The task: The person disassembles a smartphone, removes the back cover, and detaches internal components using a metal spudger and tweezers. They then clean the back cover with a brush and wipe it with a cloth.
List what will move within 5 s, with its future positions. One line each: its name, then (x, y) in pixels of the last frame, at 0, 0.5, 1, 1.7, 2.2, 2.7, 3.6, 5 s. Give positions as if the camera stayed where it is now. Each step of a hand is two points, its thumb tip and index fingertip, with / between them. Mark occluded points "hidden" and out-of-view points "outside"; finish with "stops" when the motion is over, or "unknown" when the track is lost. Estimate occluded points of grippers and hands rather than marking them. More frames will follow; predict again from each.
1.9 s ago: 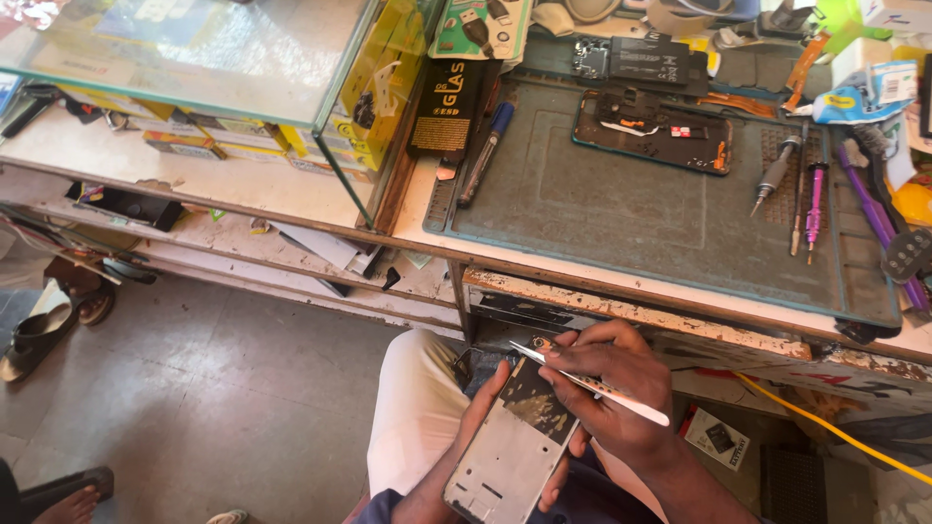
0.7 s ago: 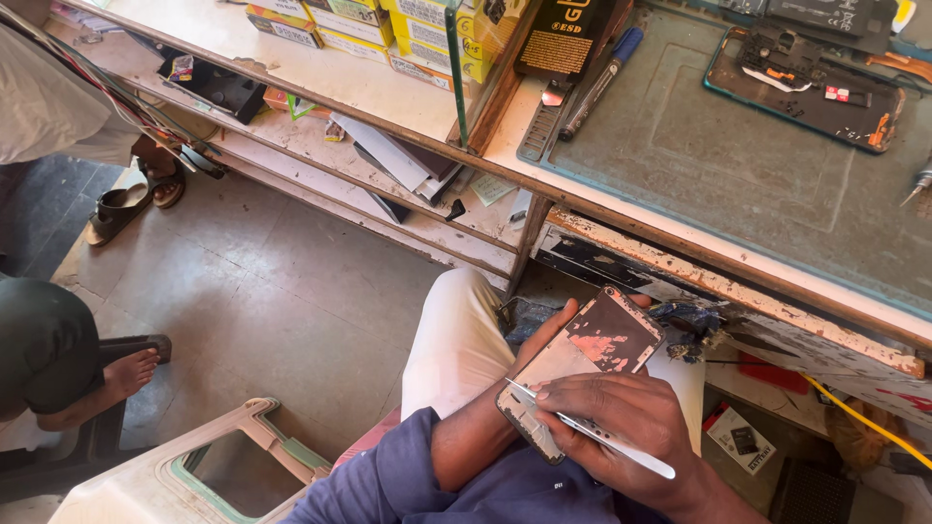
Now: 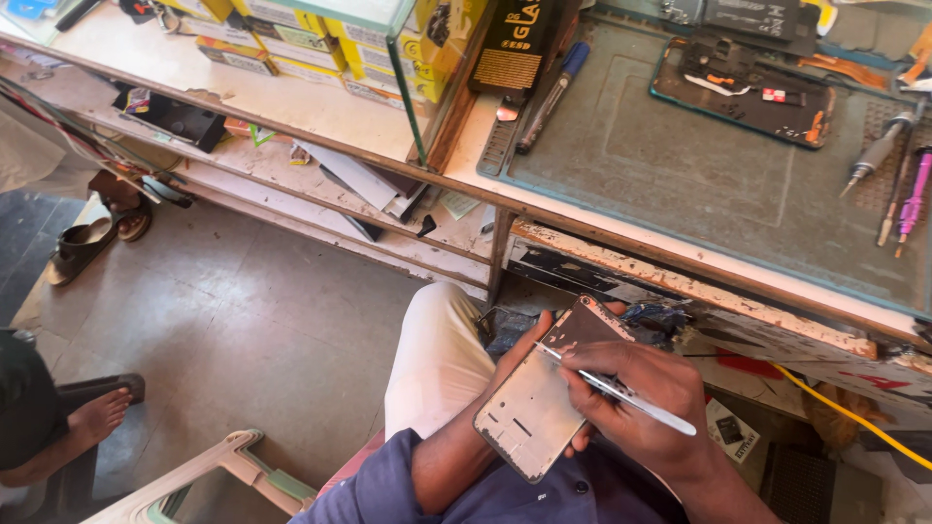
smartphone frame with metal plate and worn black patch: (553, 389) (547, 399) (556, 402) (529, 373) (526, 385) (522, 392) (527, 389) (547, 386)
metal tweezers: (617, 390) (656, 350) (673, 332) (772, 204) stops
small black cleaning brush: outside outside outside outside outside outside (590, 348) (557, 390)
left hand: (540, 310)/(611, 319) (543, 310)/(617, 361) (544, 318)/(607, 395) (510, 308)/(575, 290) (504, 311)/(577, 301) (507, 314)/(577, 299) (519, 310)/(602, 337) (536, 315)/(595, 315)
right hand: (565, 378)/(573, 359) (603, 340)/(610, 320) (619, 316)/(630, 303) (796, 184)/(819, 198) outside outside (595, 365)/(590, 353) (571, 418)/(556, 404)

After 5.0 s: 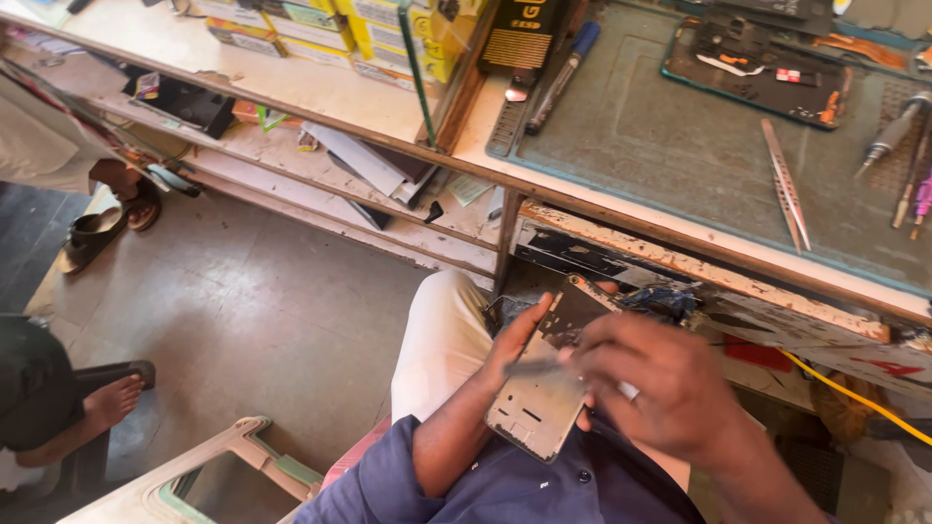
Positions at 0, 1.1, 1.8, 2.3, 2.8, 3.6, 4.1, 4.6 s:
smartphone frame with metal plate and worn black patch: (553, 370) (549, 362) (547, 344) (538, 340) (543, 344) (543, 350) (534, 344) (535, 344)
small black cleaning brush: (565, 368) (549, 374) (555, 419) (543, 422) (566, 447) (580, 415) (570, 440) (580, 438)
left hand: (543, 299)/(602, 299) (540, 289)/(603, 288) (526, 289)/(577, 289) (515, 282)/(558, 270) (526, 280)/(564, 279) (532, 284)/(572, 321) (516, 284)/(537, 261) (516, 282)/(537, 259)
right hand: (578, 399)/(563, 385) (561, 387)/(552, 375) (530, 401)/(512, 361) (527, 394)/(519, 370) (545, 403)/(529, 386) (552, 386)/(549, 371) (534, 409)/(534, 383) (537, 406)/(537, 380)

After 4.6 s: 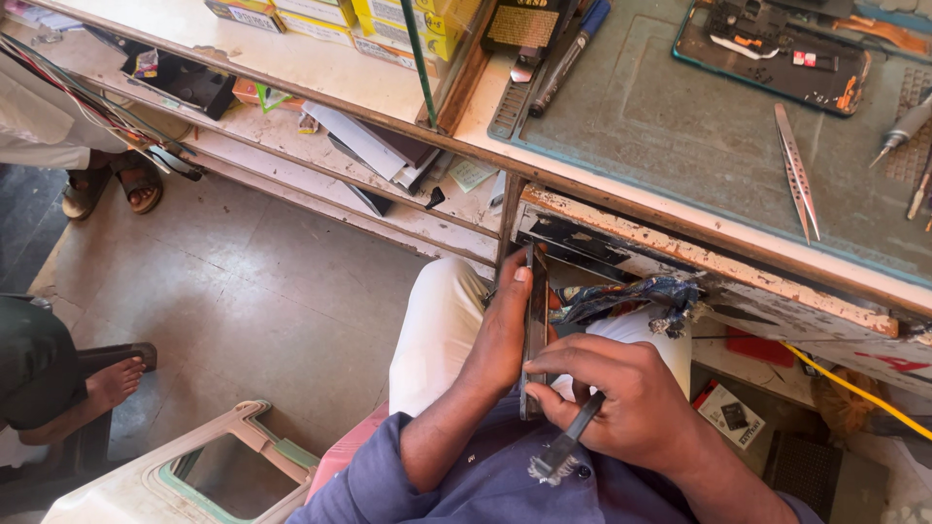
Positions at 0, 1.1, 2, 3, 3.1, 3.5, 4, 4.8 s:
smartphone frame with metal plate and worn black patch: (534, 332) (361, 320) (213, 450) outside (279, 506) (278, 523) outside (259, 512)
small black cleaning brush: (577, 426) (485, 340) (358, 424) outside outside outside outside outside
left hand: (517, 269)/(539, 247) (286, 274)/(352, 222) (71, 487)/(123, 361) outside/(181, 438) (174, 497)/(229, 409) (186, 513)/(243, 426) outside/(196, 447) (160, 497)/(210, 418)
right hand: (535, 393)/(535, 368) (440, 327)/(430, 301) (310, 433)/(219, 412) (296, 516)/outside outside outside outside outside

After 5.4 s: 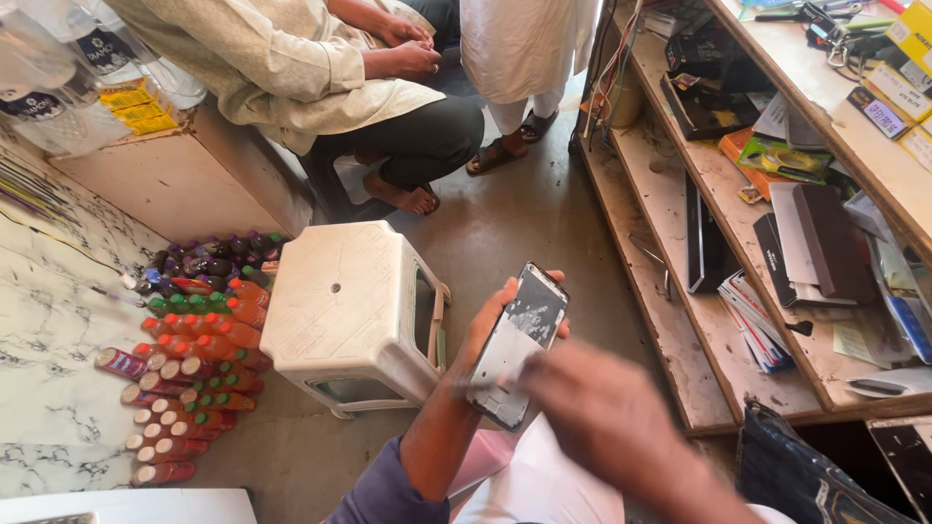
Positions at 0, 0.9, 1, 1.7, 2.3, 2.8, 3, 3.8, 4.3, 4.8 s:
smartphone frame with metal plate and worn black patch: (518, 345) (495, 345) (491, 346) (475, 342) (481, 300) (472, 306) (473, 323) (519, 356) (517, 363) (530, 380)
small black cleaning brush: (507, 384) (563, 390) (584, 377) (583, 380) (515, 400) (539, 374) (554, 371) (581, 366) (582, 382) (593, 307)
left hand: (509, 283)/(559, 280) (480, 282)/(530, 280) (476, 281)/(525, 284) (423, 296)/(463, 257) (418, 271)/(450, 216) (410, 269)/(444, 221) (408, 275)/(455, 234) (485, 310)/(516, 270) (483, 312)/(517, 271) (495, 324)/(534, 292)
right hand: (541, 396)/(517, 376) (552, 365)/(520, 325) (576, 348)/(530, 298) (559, 358)/(563, 301) (527, 404)/(535, 400) (554, 376)/(561, 373) (564, 378)/(569, 375) (583, 364)/(592, 355) (584, 388)/(596, 379) (598, 316)/(606, 307)

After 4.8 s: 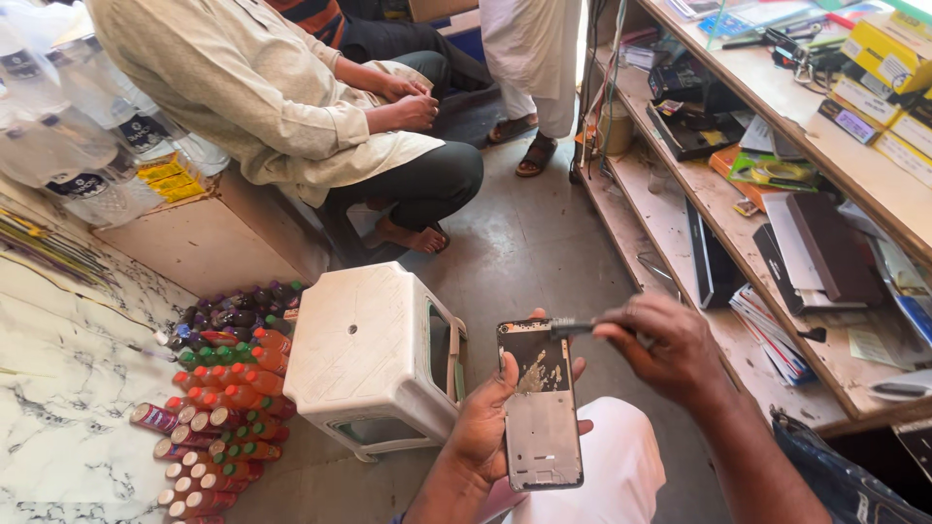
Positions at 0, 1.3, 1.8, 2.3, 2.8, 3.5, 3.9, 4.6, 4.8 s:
smartphone frame with metal plate and worn black patch: (539, 403) (547, 394) (552, 401) (558, 406) (549, 404) (560, 405) (557, 412) (562, 401) (555, 393)
small black cleaning brush: (594, 327) (614, 350) (622, 338) (625, 341) (624, 362) (638, 368) (626, 372) (621, 397) (609, 437)
left hand: (500, 350)/(536, 317) (514, 348)/(548, 313) (520, 350)/(554, 320) (525, 352)/(560, 325) (524, 352)/(555, 322) (544, 352)/(577, 328) (551, 357)/(582, 335) (550, 348)/(582, 325) (539, 342)/(568, 318)
right hand: (600, 336)/(607, 326) (609, 354)/(624, 347) (623, 345)/(641, 341) (632, 352)/(647, 348) (625, 371)/(641, 367) (635, 368)/(646, 362) (627, 378)/(636, 370) (618, 402)/(620, 397) (615, 436)/(626, 431)

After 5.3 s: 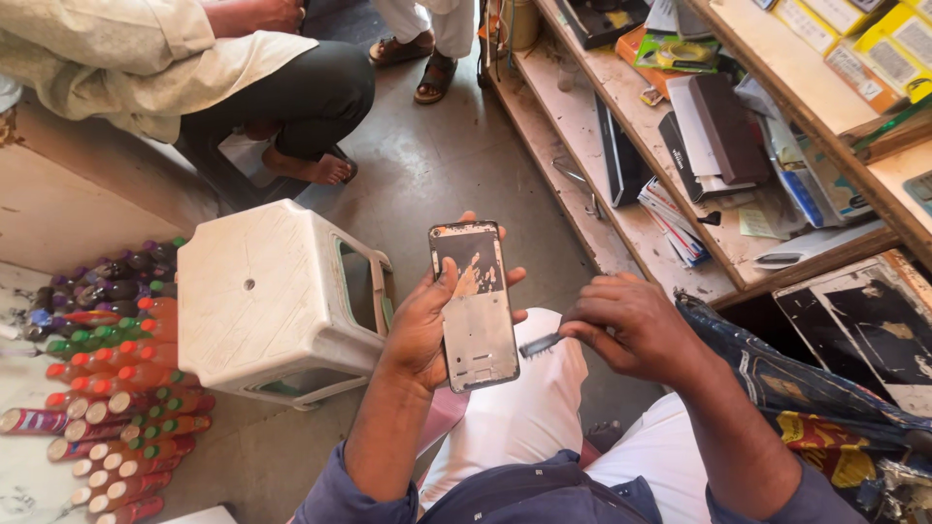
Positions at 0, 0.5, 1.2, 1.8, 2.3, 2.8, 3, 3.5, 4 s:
smartphone frame with metal plate and worn black patch: (473, 306) (465, 287) (449, 277) (448, 274) (459, 281) (460, 291) (459, 297) (481, 313) (492, 325)
small black cleaning brush: (561, 338) (518, 362) (549, 326) (546, 327) (530, 367) (525, 381) (529, 378) (519, 346) (506, 327)
left hand: (443, 258)/(472, 219) (421, 243)/(439, 194) (403, 242)/(418, 189) (399, 245)/(406, 192) (370, 262)/(422, 199) (388, 260)/(423, 206) (388, 257)/(423, 206) (445, 270)/(452, 226) (460, 280)/(466, 235)
right hand: (566, 334)/(574, 329) (530, 355)/(546, 347) (541, 334)/(554, 328) (553, 326)/(572, 324) (543, 384)/(522, 339) (541, 398)/(517, 359) (544, 396)/(521, 359) (532, 371)/(509, 326) (530, 353)/(505, 307)

